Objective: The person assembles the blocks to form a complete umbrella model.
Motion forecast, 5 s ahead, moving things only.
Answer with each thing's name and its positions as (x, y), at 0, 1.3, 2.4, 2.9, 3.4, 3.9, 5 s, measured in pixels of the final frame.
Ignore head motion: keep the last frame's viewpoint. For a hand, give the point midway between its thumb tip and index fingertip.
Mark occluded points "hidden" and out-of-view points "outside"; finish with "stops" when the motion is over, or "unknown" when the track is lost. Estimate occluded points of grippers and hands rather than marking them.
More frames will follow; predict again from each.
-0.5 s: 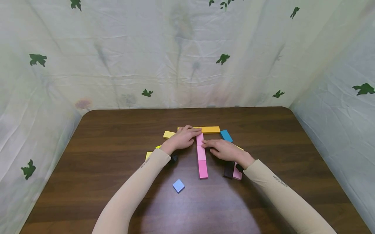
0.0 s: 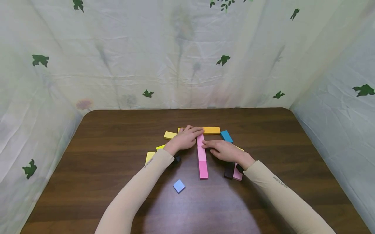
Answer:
right hand: (201, 148) (201, 148) (201, 149) (201, 148) (213, 139) (220, 140) (221, 138)

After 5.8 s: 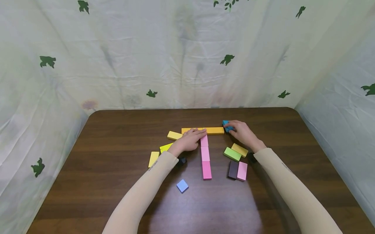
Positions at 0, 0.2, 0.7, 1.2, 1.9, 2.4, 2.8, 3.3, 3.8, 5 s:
pale yellow rectangular block: (240, 150) (240, 150) (240, 150) (240, 150) (240, 150) (240, 150) (239, 149) (239, 150) (239, 143) (230, 125)
right hand: (221, 129) (220, 128) (222, 127) (222, 128) (226, 134) (229, 143) (231, 148) (233, 150) (234, 143) (225, 126)

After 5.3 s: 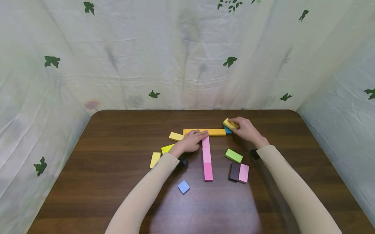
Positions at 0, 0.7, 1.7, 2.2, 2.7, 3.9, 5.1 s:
pale yellow rectangular block: (231, 124) (227, 118) (225, 115) (223, 115) stops
right hand: (225, 124) (221, 118) (220, 115) (217, 115) (217, 116) (219, 117) (221, 126)

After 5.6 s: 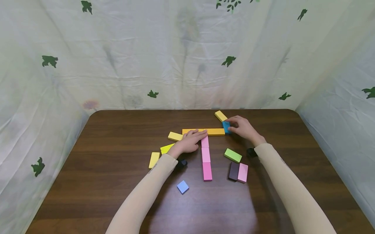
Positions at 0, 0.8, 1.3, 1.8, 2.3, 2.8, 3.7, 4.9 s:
lime green rectangular block: (233, 155) (233, 155) (233, 155) (233, 155) (232, 150) (231, 147) (224, 129) (210, 116)
right hand: (222, 124) (224, 137) (224, 149) (224, 153) (224, 148) (225, 147) (218, 128) (205, 116)

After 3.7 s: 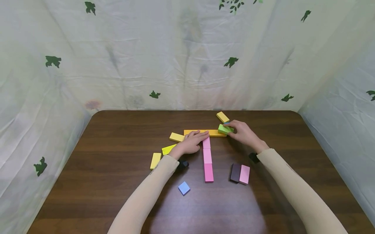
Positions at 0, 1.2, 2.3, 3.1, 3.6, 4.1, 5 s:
lime green rectangular block: (226, 130) (212, 117) (210, 117) (210, 112) stops
right hand: (220, 129) (207, 117) (209, 120) (210, 116) (214, 117) (217, 116) (221, 119)

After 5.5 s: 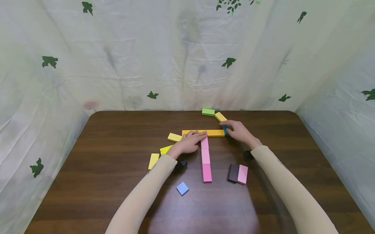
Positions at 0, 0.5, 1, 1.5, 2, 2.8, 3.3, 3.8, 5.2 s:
pale yellow rectangular block: (175, 138) (175, 138) (175, 138) (175, 138) (175, 139) (171, 139) (169, 139) (170, 130) (192, 117)
left hand: (198, 140) (194, 137) (177, 136) (166, 139) (166, 139) (165, 138) (163, 138) (164, 130) (185, 116)
right hand: (218, 126) (213, 131) (208, 134) (204, 136) (202, 137) unknown

